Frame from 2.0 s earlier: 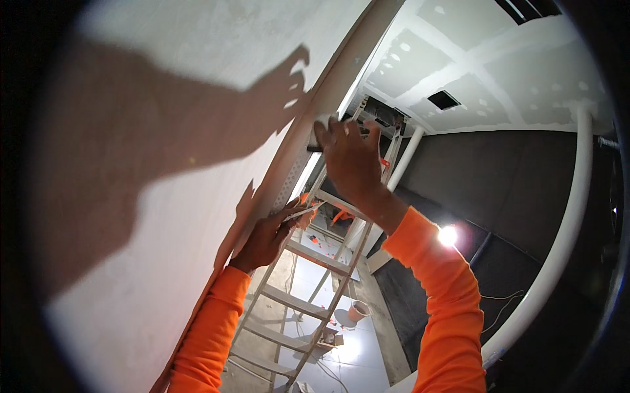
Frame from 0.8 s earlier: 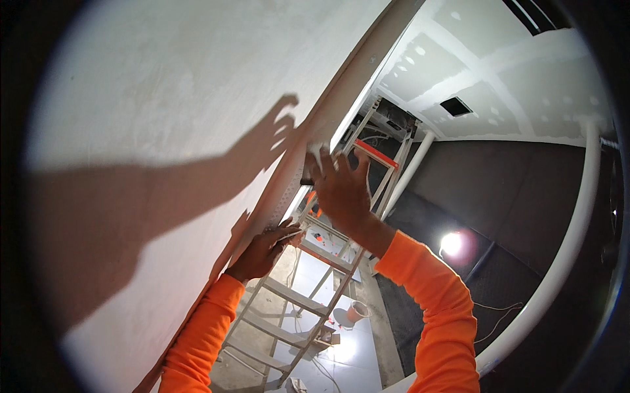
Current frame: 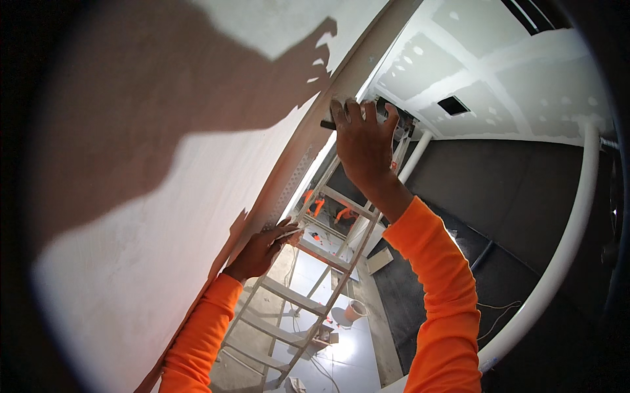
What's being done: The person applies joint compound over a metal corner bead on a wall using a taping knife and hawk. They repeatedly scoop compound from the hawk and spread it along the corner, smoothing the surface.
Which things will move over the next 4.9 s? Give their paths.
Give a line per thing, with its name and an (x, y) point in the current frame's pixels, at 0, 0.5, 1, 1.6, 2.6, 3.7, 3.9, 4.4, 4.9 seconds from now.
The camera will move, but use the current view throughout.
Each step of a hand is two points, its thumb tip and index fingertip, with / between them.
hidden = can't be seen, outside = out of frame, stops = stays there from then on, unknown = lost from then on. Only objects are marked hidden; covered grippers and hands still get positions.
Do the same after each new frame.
narrow metal putty knife: (330, 120) (297, 196) (350, 74) (347, 94) (399, 92) (331, 179) (334, 199) (310, 231) (357, 142)
wide metal scraper (hawk) with compound: (290, 235) (292, 236) (291, 235) (290, 235) (288, 232) (275, 232) (265, 232) (269, 262) (265, 248)
left hand: (285, 241)/(298, 228) (287, 242)/(298, 230) (289, 241)/(301, 228) (287, 240)/(301, 227) (285, 237)/(296, 227) (272, 239)/(273, 228) (256, 239)/(256, 222) (257, 271)/(260, 254) (260, 254)/(255, 238)
right hand: (346, 124)/(339, 102) (311, 193)/(301, 170) (361, 86)/(364, 78) (358, 108)/(354, 89) (400, 103)/(396, 100) (336, 191)/(336, 180) (344, 203)/(335, 198) (318, 238)/(315, 232) (357, 165)/(361, 151)

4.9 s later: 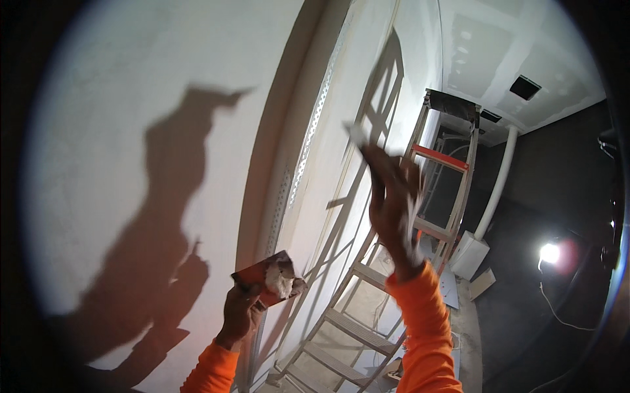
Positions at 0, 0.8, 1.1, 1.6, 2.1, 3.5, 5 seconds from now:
narrow metal putty knife: (359, 140) (348, 217) (313, 297) (285, 313) (302, 312) (308, 194) (302, 223)
wide metal scraper (hawk) with compound: (270, 279) (273, 276) (256, 290) (250, 311) (238, 308) (267, 292) (256, 297)
left hand: (258, 284)/(263, 267) (259, 282)/(268, 267) (246, 305)/(248, 291) (239, 326)/(245, 319) (232, 322)/(234, 318) (254, 302)/(259, 294) (242, 296)/(244, 281)
right hand: (372, 171)/(366, 149) (371, 241)/(360, 229) (328, 300)/(318, 299) (302, 317)/(290, 318) (319, 314)/(307, 317) (312, 222)/(312, 200) (312, 247)/(307, 229)

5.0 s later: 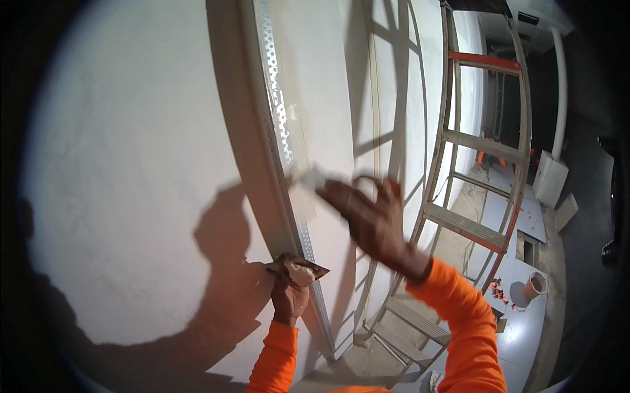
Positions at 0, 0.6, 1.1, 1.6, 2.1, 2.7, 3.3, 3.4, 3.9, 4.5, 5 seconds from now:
narrow metal putty knife: (314, 181) (315, 219) (324, 304) (324, 351) (303, 361) (331, 335) (324, 240) (334, 238) (320, 247) (315, 252) (318, 227)
wide metal scraper (hawk) with compound: (299, 270) (296, 272) (310, 307) (271, 322) (278, 345) (274, 351) (266, 160) (273, 171) (271, 200) (271, 195) (229, 239)
left hand: (282, 272)/(286, 255) (280, 279)/(282, 259) (290, 315)/(306, 303) (260, 334)/(269, 318) (268, 355)/(274, 346) (262, 360)/(268, 355) (251, 188)/(240, 172) (266, 200)/(256, 181) (258, 225)/(246, 204) (254, 217)/(237, 192) (224, 263)/(213, 238)
right hand: (337, 206)/(317, 187) (331, 247)/(319, 227) (345, 311)/(330, 307) (333, 354)/(329, 351) (317, 368)/(311, 368) (339, 345)/(334, 335) (332, 257)/(328, 247) (340, 258)/(337, 246) (323, 265)/(319, 258) (321, 277)/(318, 255) (328, 252)/(319, 233)

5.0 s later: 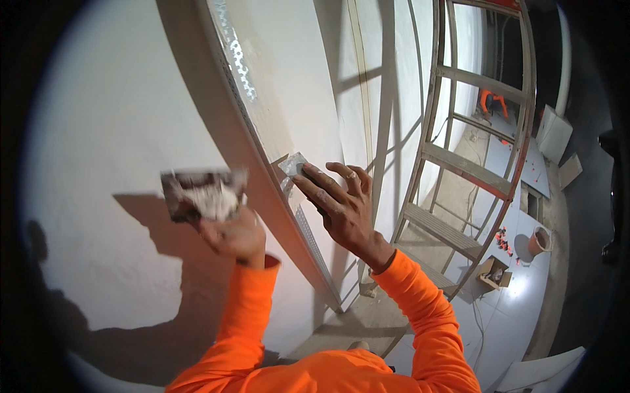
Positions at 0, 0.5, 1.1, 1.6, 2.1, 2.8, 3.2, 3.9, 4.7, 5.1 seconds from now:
narrow metal putty knife: (296, 169) (294, 184) (314, 221) (317, 223) (312, 232) (318, 247) (290, 168) (295, 175) (284, 196) (285, 160)
wide metal scraper (hawk) with compound: (204, 196) (327, 276) (330, 285) (333, 287) stops
left hand: (200, 223)/(189, 198) (313, 273)/(308, 252) (319, 281)/(309, 254) (323, 283)/(314, 258) (323, 287)/(319, 268) (322, 288)/(323, 279) (322, 287)/(320, 272) (322, 287)/(322, 280) (323, 286)/(321, 271) (323, 286)/(315, 263)
right hand: (311, 197)/(297, 176) (315, 211)/(292, 195) (335, 236)/(310, 227) (334, 239)/(314, 225) (320, 257)/(307, 239) (329, 262)/(312, 242) (315, 201)/(290, 181) (314, 206)/(292, 187) (294, 223)/(275, 200) (309, 189)/(280, 169)

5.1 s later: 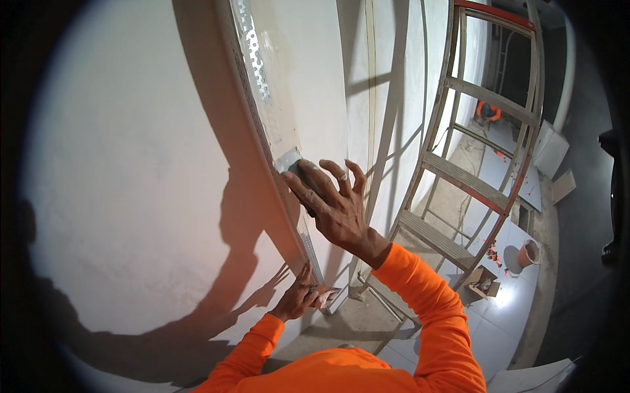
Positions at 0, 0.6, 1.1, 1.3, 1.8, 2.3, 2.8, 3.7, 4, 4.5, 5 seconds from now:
narrow metal putty knife: (290, 164) (309, 238) (296, 153) (304, 197) (335, 255) (330, 297) (322, 318) (282, 357) (281, 351) (351, 353) (381, 319)
wide metal scraper (hawk) with compound: (324, 296) (321, 297) (321, 296) (321, 299) (310, 298) (294, 308) (266, 292) (266, 322) (263, 332) (273, 309) (316, 310)
left hand: (317, 291)/(309, 267) (316, 293)/(316, 289) (315, 292)/(313, 283) (314, 293)/(312, 279) (296, 292)/(307, 283) (275, 304)/(291, 295) (257, 305)/(262, 295) (254, 336)/(260, 326) (248, 341)/(255, 335) (259, 310)/(263, 306) (309, 302)/(310, 301)
right hand: (312, 195)/(286, 174) (328, 259)/(304, 246) (320, 187)/(302, 163) (328, 222)/(308, 204) (349, 275)/(341, 260) (354, 303)/(332, 301) (337, 326)/(333, 321) (298, 362)/(295, 362) (296, 353)/(292, 355) (357, 362)/(352, 357) (388, 321)/(386, 319)

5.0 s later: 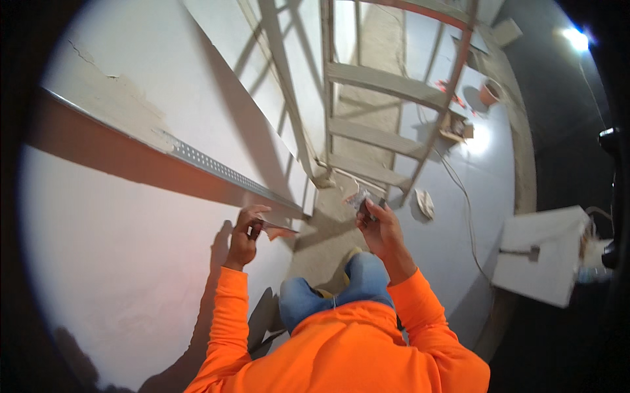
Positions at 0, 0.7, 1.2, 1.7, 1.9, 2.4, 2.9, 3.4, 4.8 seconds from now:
narrow metal putty knife: (360, 201) (207, 122) (139, 139) (140, 96) (163, 116) (136, 107) (100, 82) (74, 89) (126, 102)
wide metal scraper (hawk) with compound: (276, 228) (277, 199) (277, 188) (285, 183) stops
left hand: (262, 223)/(262, 221) (261, 202)/(261, 190) (265, 192)/(260, 179) (274, 185)/(269, 176) (276, 186)/(272, 177) (281, 185)/(277, 178) stops
right hand: (370, 200)/(366, 199) (233, 126)/(219, 122) (173, 121)/(147, 139) (186, 64)/(142, 105) (192, 106)/(153, 118) (142, 111)/(139, 97) (121, 63)/(87, 96) (84, 97)/(76, 74) (140, 100)/(133, 93)

